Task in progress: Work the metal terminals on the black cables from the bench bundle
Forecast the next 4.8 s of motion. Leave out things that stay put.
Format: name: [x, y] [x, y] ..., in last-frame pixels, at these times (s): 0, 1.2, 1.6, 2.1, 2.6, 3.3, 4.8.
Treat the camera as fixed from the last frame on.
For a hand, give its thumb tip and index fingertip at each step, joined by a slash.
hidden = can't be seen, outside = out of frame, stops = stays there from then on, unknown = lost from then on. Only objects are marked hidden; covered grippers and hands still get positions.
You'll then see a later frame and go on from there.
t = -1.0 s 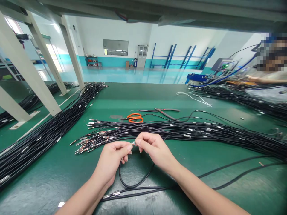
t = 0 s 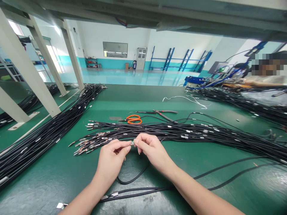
black cable with metal terminal: [134, 180] [140, 179] [148, 170] [150, 163] [142, 171] [141, 177] [141, 177]
slim black pointed tool: [145, 112] [145, 112] [145, 112] [145, 112] [153, 121] [158, 151] [155, 147]
left hand: [130, 146]/[133, 143] [130, 155]/[134, 158] [130, 157]/[135, 164] [126, 153]/[134, 157] [128, 151]/[132, 156] [127, 152]/[132, 155] [126, 153]/[131, 156]
right hand: [135, 140]/[138, 148] [142, 131]/[145, 140] [163, 109]/[162, 111] [143, 111]/[144, 109] [155, 121]/[151, 118] [153, 153]/[139, 148] [152, 152]/[140, 152]

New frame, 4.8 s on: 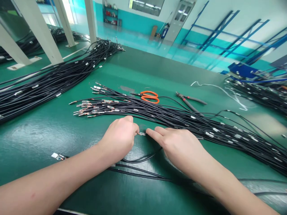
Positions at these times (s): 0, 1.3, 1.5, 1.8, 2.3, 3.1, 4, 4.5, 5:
black cable with metal terminal: [143, 158] [143, 159] [142, 159] [141, 159] [142, 158] [142, 158] [149, 162] [150, 165] [144, 157]
left hand: [133, 130]/[137, 134] [133, 130]/[138, 136] [133, 130]/[138, 135] [132, 131]/[138, 136] [133, 130]/[138, 135] [133, 129]/[137, 136] [148, 134]/[155, 136] [152, 138]/[154, 140] [141, 132]/[146, 135]
right hand: [165, 139]/[148, 134] [162, 138]/[151, 135] [160, 138]/[150, 135] [159, 137]/[150, 135] [159, 138]/[149, 136] [157, 139]/[150, 139] [159, 135]/[163, 145] [160, 138]/[164, 146] [162, 130]/[159, 132]

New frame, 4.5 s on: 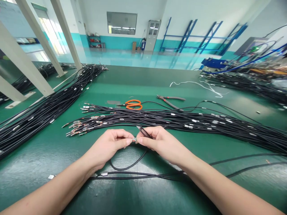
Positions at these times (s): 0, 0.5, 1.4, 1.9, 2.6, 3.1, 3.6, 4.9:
slim black pointed tool: [149, 136] [151, 135] [155, 140] [155, 140] [156, 141] [157, 145] stops
left hand: [133, 141]/[135, 142] [127, 137]/[131, 140] [125, 139]/[128, 142] [124, 139]/[128, 142] stops
right hand: [139, 139]/[143, 145] [142, 132]/[142, 134] [144, 140]/[141, 143] [144, 141]/[140, 144] [146, 144]/[141, 146] [147, 144]/[142, 147] stops

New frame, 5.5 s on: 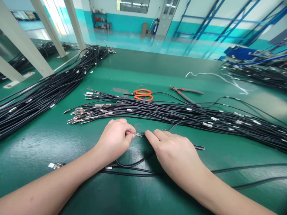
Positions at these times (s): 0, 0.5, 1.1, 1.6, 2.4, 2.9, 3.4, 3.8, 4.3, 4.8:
black cable with metal terminal: [139, 162] [139, 162] [140, 161] [141, 161] [140, 161] [140, 161] [139, 161] [139, 161] [142, 160] [145, 168]
slim black pointed tool: [171, 142] [171, 141] [170, 137] [173, 137] [171, 139] [171, 137] [171, 137] [169, 138] [168, 128] [172, 135]
left hand: [132, 133]/[136, 137] [132, 133]/[136, 138] [132, 132]/[136, 138] [131, 133]/[136, 139] [132, 133]/[136, 139] [132, 133]/[135, 139] [132, 133]/[135, 138] [132, 133]/[135, 138] [143, 131]/[143, 129] [149, 135]/[151, 130]
right hand: [159, 140]/[152, 143] [159, 140]/[152, 142] [159, 138]/[151, 140] [160, 136]/[152, 138] [159, 139]/[151, 142] [159, 139]/[151, 141] [158, 139]/[151, 141] [156, 138]/[149, 140] [155, 128]/[157, 132] [155, 133]/[157, 137]

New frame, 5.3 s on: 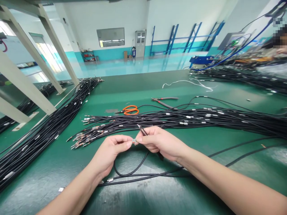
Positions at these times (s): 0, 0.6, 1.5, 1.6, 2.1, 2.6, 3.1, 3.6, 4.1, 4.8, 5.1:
black cable with metal terminal: [136, 170] [135, 168] [126, 149] [132, 142] [130, 147] [127, 152] [146, 165] [145, 157] [142, 161] stops
slim black pointed tool: [150, 141] [150, 141] [145, 150] [151, 144] [148, 144] [147, 148] [164, 130] [163, 127] [157, 128] stops
left hand: [136, 144]/[138, 140] [134, 142]/[134, 140] [95, 122]/[95, 117] [93, 122]/[93, 118] [76, 135]/[77, 132] [76, 140]/[77, 133] [145, 146]/[147, 149] [143, 133]/[144, 136] [138, 133]/[140, 139] stops
right hand: [138, 141]/[140, 142] [138, 139]/[140, 142] [140, 154]/[144, 155] [142, 149]/[149, 153] [140, 149]/[148, 152] [143, 154]/[147, 156] [147, 128]/[148, 133] [149, 124]/[158, 133] [146, 128]/[151, 136] [145, 128]/[150, 136] [144, 128]/[149, 136]

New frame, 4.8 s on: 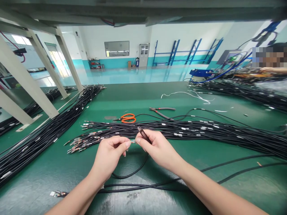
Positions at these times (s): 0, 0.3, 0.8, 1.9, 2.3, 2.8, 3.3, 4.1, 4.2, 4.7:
black cable with metal terminal: [135, 171] [136, 172] [136, 174] [117, 170] [125, 182] [132, 176] stops
slim black pointed tool: [147, 139] [146, 138] [145, 137] [134, 163] [138, 171] [133, 144] [137, 145] [147, 136] stops
black cable with metal terminal: hidden hidden hidden hidden hidden hidden [122, 143] [135, 161] stops
left hand: [131, 142]/[132, 147] [130, 142]/[131, 147] [130, 143]/[132, 147] [80, 157]/[80, 153] [76, 177]/[74, 186] [88, 173]/[97, 175] [101, 127]/[102, 126] [135, 142]/[134, 142] stops
right hand: [137, 137]/[142, 145] [137, 137]/[140, 144] [136, 138]/[139, 144] [130, 164]/[126, 167] [138, 176]/[140, 183] [130, 142]/[125, 142] [131, 141]/[130, 145] [135, 133]/[136, 138] [135, 133]/[137, 139] [134, 134]/[138, 141]

